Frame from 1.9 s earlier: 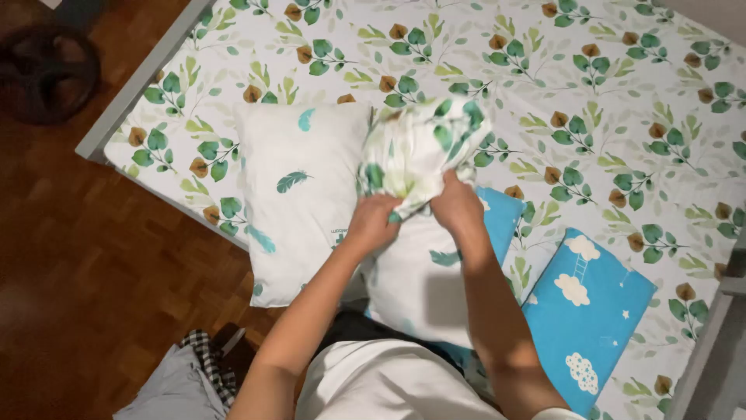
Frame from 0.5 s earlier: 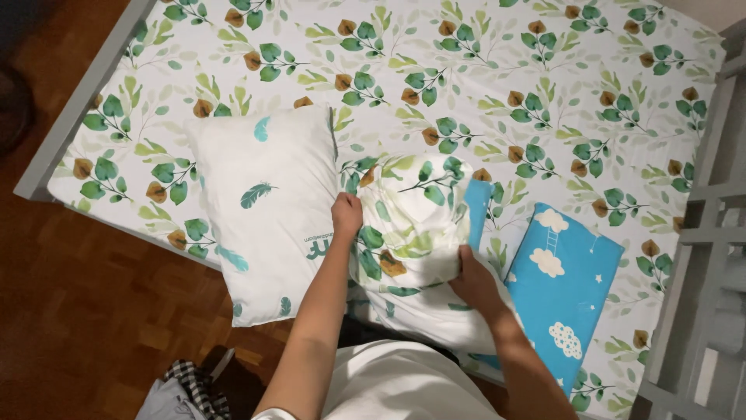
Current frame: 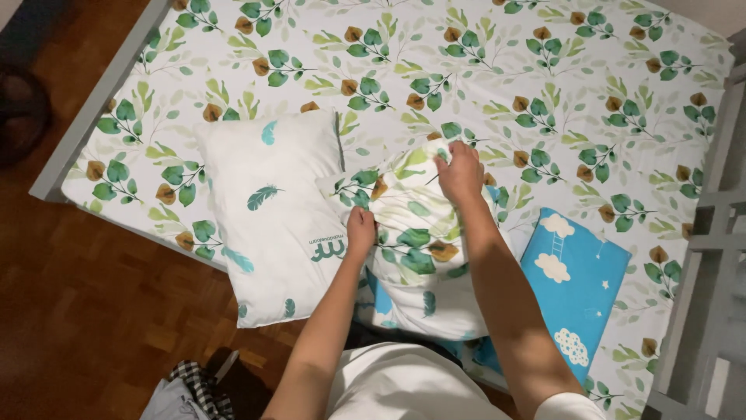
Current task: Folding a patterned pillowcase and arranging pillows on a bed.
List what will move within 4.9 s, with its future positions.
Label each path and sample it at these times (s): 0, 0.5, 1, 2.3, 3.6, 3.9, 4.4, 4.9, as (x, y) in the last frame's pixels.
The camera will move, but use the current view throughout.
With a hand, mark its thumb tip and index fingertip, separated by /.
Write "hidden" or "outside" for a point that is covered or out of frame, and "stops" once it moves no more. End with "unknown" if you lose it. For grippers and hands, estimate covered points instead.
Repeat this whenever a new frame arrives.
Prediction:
leaf-patterned pillowcase: (408, 212) (418, 204) (391, 204) (388, 201) (360, 211) (352, 211) (334, 208) (341, 220)
white feather-print pillow: (429, 297) (438, 288) (448, 284) (425, 319) (412, 307) (411, 316) (405, 314) (416, 303)
left hand: (367, 211)/(369, 219) (364, 217)/(362, 219) (435, 256)/(438, 234) (353, 245)/(355, 218) (345, 269)/(329, 264) (341, 258)/(340, 250) (364, 271)/(354, 264) (354, 293)/(346, 294)
right hand: (436, 160)/(449, 153) (469, 154)/(471, 150) (424, 182)/(426, 177) (380, 263)/(398, 264) (405, 242)/(407, 230) (382, 268)/(389, 218) (363, 238)/(362, 232) (413, 243)/(418, 223)

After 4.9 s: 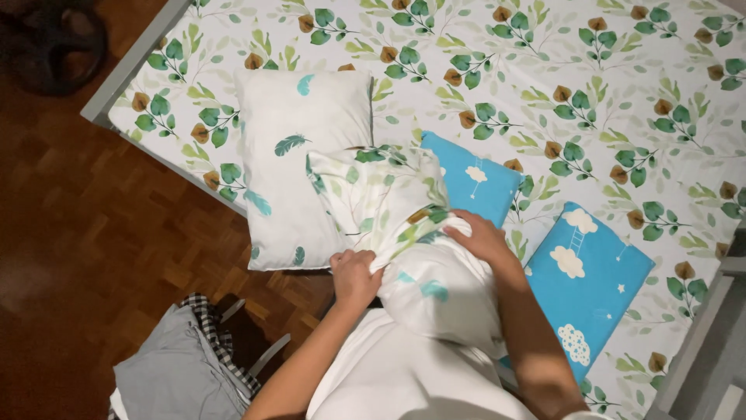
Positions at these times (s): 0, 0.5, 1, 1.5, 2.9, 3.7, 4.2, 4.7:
leaf-patterned pillowcase: (379, 196) (360, 187) (351, 175) (349, 188) (412, 200) (401, 174) (409, 183) (488, 148)
white feather-print pillow: (441, 286) (411, 277) (388, 294) (396, 293) (412, 286) (415, 295) (418, 288) (414, 277)
left hand: (382, 266)/(374, 266) (349, 233)/(347, 223) (378, 197)/(378, 199) (386, 225)/(391, 216) (357, 247)/(369, 232) (437, 215)/(437, 212) (416, 237)/(417, 228) (409, 217)/(405, 191)
right hand: (445, 228)/(451, 212) (443, 240)/(452, 247) (384, 256)/(395, 258) (399, 218)/(394, 199) (482, 232)/(475, 224) (454, 202)/(451, 190) (469, 223)/(469, 217) (452, 191)/(463, 191)

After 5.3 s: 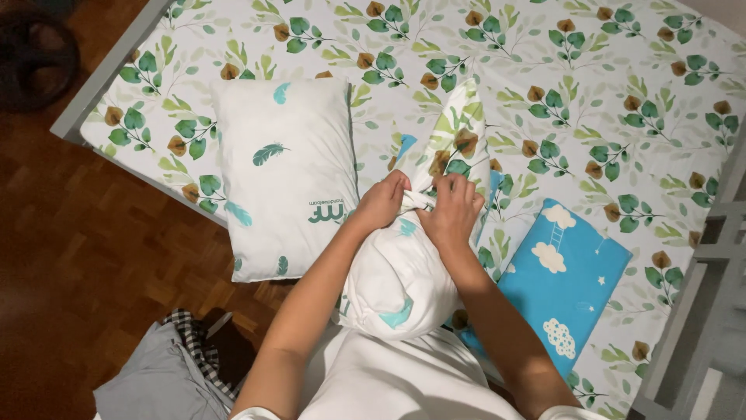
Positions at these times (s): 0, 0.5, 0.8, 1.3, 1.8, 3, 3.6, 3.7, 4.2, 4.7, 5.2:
leaf-patterned pillowcase: (452, 152) (452, 151) (460, 150) (460, 147) (442, 153) (409, 179) (400, 184) (400, 184) (390, 193) (388, 191) (384, 191)
left hand: (402, 186)/(406, 189) (415, 212)/(412, 192) (430, 202)/(441, 187) (440, 213)/(446, 211) (389, 202)/(397, 200) (381, 252)/(382, 250) (392, 254)/(383, 216) (396, 248)/(396, 238) (373, 285)/(364, 284) (396, 259)/(408, 243) (385, 259)/(394, 250)
right hand: (422, 206)/(434, 184) (445, 212)/(448, 205) (450, 198)/(451, 215) (458, 201)/(467, 200) (473, 231)/(472, 222) (440, 224)/(431, 211) (417, 248)/(413, 244) (417, 249)/(413, 246) (442, 249)/(434, 233) (413, 259)/(407, 253) (428, 244)/(425, 227)

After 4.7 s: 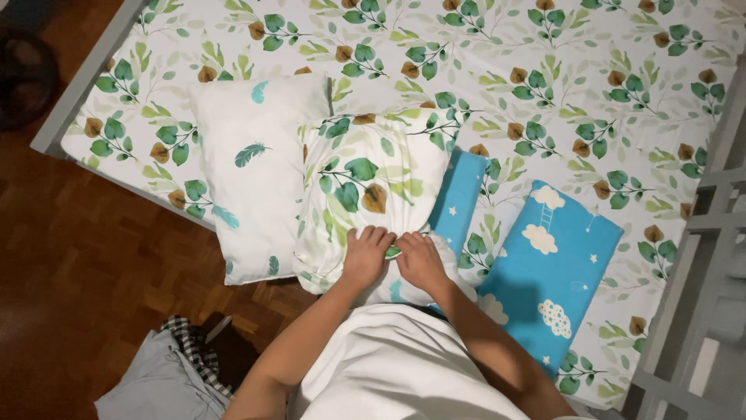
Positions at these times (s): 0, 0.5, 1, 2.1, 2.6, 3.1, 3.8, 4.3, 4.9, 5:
leaf-patterned pillowcase: (371, 187) (368, 187) (376, 176) (372, 188) (387, 187) (410, 146) (380, 158) (356, 147) (350, 157) (352, 156)
white feather-print pillow: (394, 280) (395, 275) (387, 265) (399, 279) (410, 277) (431, 273) (411, 274) (373, 271) stops
left hand: (384, 255)/(395, 237) (373, 255)/(381, 246) (343, 242)/(346, 235) (396, 234)/(399, 234) (399, 258)/(395, 248) (408, 222)/(397, 194) (347, 243)/(352, 225) (346, 230)/(350, 216) (351, 245)/(360, 232) (347, 251)/(356, 240)
right hand: (400, 253)/(394, 248) (415, 237)/(411, 220) (434, 224)/(432, 211) (418, 234)/(419, 225) (432, 239)/(444, 230) (431, 190)/(441, 192) (430, 230)/(427, 218) (379, 220)/(375, 204) (389, 225)/(380, 215) (394, 221)/(386, 209)

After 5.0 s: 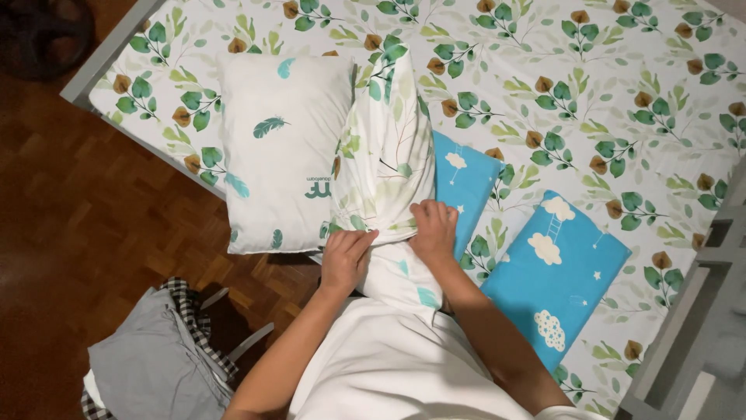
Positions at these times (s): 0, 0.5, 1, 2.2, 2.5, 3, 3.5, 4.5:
leaf-patterned pillowcase: (385, 152) (379, 159) (412, 158) (414, 171) (410, 172) (413, 169) (415, 164) (406, 158)
left hand: (368, 244)/(379, 234) (365, 244)/(368, 235) (356, 225)/(360, 216) (347, 243)/(353, 240) (365, 233)/(357, 233) (370, 234)/(373, 214) (369, 212)/(374, 216) (397, 236)/(392, 195)
right hand: (417, 221)/(411, 208) (438, 237)/(437, 226) (418, 204)/(427, 205) (405, 227)/(402, 213) (403, 228)/(406, 208) (408, 219)/(400, 207) (414, 210)/(418, 204) (409, 226)/(406, 225)

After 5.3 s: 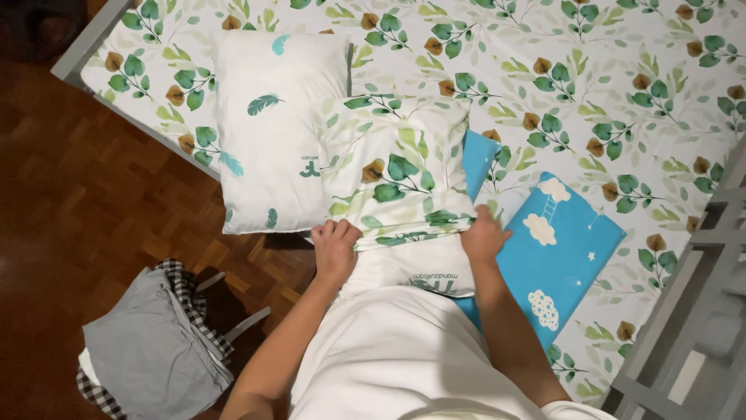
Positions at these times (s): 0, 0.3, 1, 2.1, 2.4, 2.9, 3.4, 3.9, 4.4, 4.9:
leaf-patterned pillowcase: (396, 169) (397, 173) (414, 176) (381, 163) (389, 167) (355, 142) (363, 157) (368, 157) (341, 143) (339, 147)
white feather-print pillow: (406, 262) (409, 265) (451, 286) (377, 290) (390, 280) (379, 256) (390, 265) (394, 256) (375, 258) (363, 261)
left hand: (353, 246)/(358, 240) (346, 246)/(355, 239) (435, 263)/(422, 269) (355, 264)/(365, 252) (344, 262)/(356, 250) (352, 227)/(353, 203) (381, 247)/(380, 258) (370, 230)/(382, 220) (359, 215)/(358, 218) (344, 214)/(335, 215)
right hand: (472, 223)/(476, 211) (472, 220)/(467, 217) (478, 234)/(467, 218) (392, 242)/(379, 228) (429, 235)/(437, 231) (400, 192)/(412, 185) (381, 223)/(404, 191) (406, 246)/(425, 230) (369, 183)/(400, 180) (329, 214)/(347, 182)

